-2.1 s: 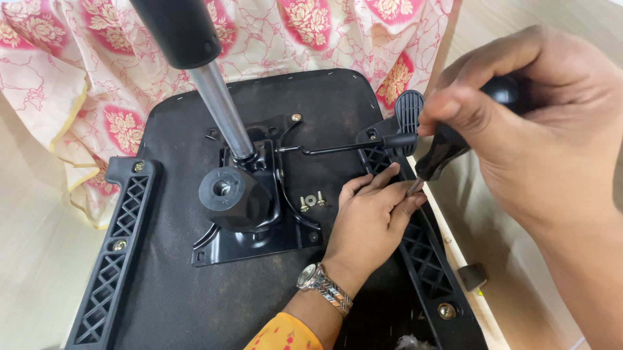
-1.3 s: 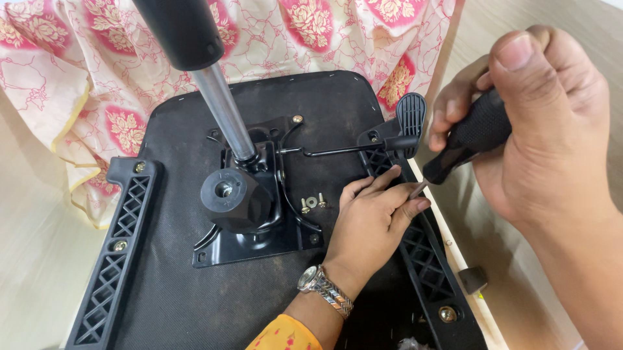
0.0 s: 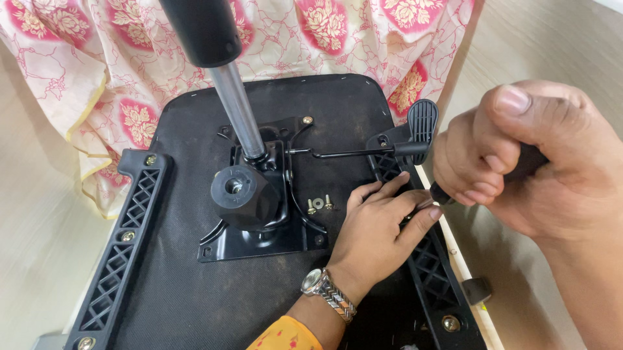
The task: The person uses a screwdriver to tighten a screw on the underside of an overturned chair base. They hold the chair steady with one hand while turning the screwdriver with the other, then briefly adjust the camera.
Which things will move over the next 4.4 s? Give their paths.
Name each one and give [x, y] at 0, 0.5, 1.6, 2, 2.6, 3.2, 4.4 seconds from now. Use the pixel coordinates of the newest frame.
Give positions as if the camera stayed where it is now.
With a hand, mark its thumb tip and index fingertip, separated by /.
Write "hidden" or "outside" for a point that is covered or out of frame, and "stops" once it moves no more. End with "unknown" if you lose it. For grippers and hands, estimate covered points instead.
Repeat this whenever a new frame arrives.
black-handled screwdriver: [477, 175] [472, 153] [473, 150] [470, 141] [479, 152] [492, 173] [466, 148]
right hand: [520, 97]/[513, 174] [522, 72]/[493, 110] [491, 94]/[482, 110] [497, 92]/[500, 95] [548, 75]/[507, 115] [567, 111]/[526, 144] [484, 92]/[474, 99]

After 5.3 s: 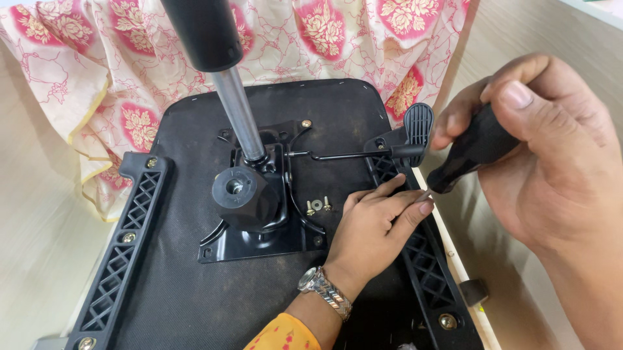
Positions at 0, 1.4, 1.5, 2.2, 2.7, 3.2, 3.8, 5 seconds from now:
black-handled screwdriver: [472, 151] [478, 156] [482, 169] [475, 153] [480, 154] [464, 176] [458, 151] [456, 159]
right hand: [516, 94]/[496, 112] [515, 96]/[494, 133] [514, 109]/[498, 156] [529, 91]/[505, 115] [581, 86]/[491, 120] [471, 150]/[490, 145] [503, 101]/[494, 101] [497, 99]/[449, 116]

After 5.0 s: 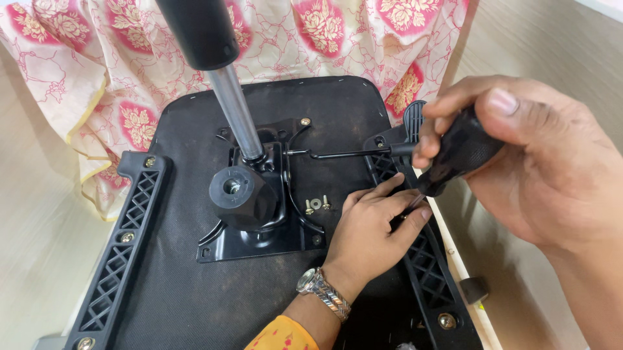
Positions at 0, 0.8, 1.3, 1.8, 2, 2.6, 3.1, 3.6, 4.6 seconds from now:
black-handled screwdriver: [455, 157] [465, 148] [451, 161] [458, 163] [473, 157] [478, 166] [472, 162] [458, 180] [467, 153]
left hand: [427, 215]/[423, 202] [417, 212]/[404, 207] [416, 213]/[398, 215] [417, 214]/[397, 215] [419, 215]/[395, 217] [418, 215]/[393, 218] [416, 215]/[398, 213] [416, 212]/[396, 216] [421, 215]/[395, 219]
right hand: [496, 96]/[448, 113] [502, 91]/[484, 97] [499, 119]/[458, 137] [503, 112]/[463, 126] [512, 97]/[475, 110] [547, 102]/[495, 142] [529, 122]/[503, 133] [497, 129]/[478, 150] [489, 123]/[494, 107]

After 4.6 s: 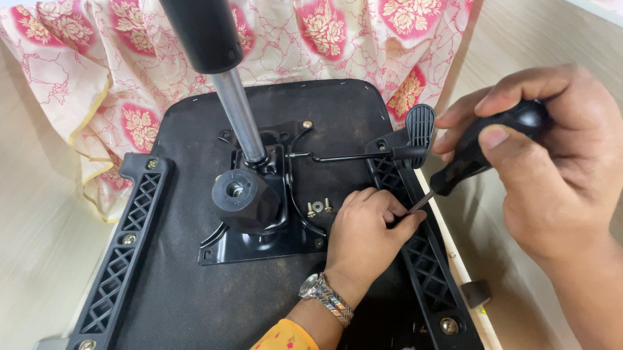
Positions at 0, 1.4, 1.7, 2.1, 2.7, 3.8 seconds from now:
black-handled screwdriver: [469, 156] [459, 138] [447, 141] [448, 144] [457, 150] [454, 141]
right hand: [491, 126]/[496, 110] [444, 125]/[479, 72] [445, 129]/[462, 74] [449, 132]/[458, 88] [471, 132]/[485, 97] [455, 134]/[481, 88]

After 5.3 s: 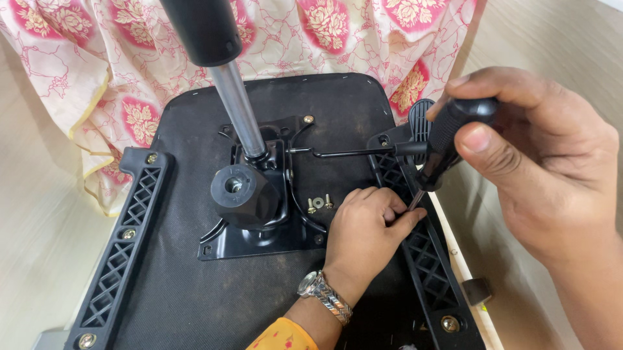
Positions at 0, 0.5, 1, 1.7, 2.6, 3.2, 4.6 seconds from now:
black-handled screwdriver: [444, 146] [435, 153] [437, 155] [437, 159] [450, 148] [446, 140] [447, 145]
right hand: [466, 135]/[464, 92] [444, 155]/[446, 104] [437, 163]/[439, 113] [444, 174]/[440, 124] [442, 144]/[459, 104] [461, 123]/[471, 77] [449, 128]/[461, 95]

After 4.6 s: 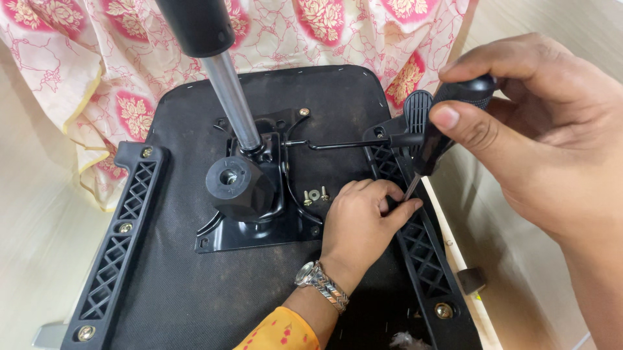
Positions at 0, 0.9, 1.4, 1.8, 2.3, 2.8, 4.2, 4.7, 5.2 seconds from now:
black-handled screwdriver: [440, 133] [440, 143] [461, 146] [467, 144] [467, 162] [465, 152] [452, 145] [455, 140] [457, 149]
right hand: [442, 115]/[454, 81] [436, 122]/[455, 96] [489, 126]/[475, 106] [489, 140]/[496, 110] [519, 140]/[490, 161] [494, 105]/[488, 110] [504, 102]/[452, 111] [520, 79]/[451, 110] [469, 140]/[492, 100]

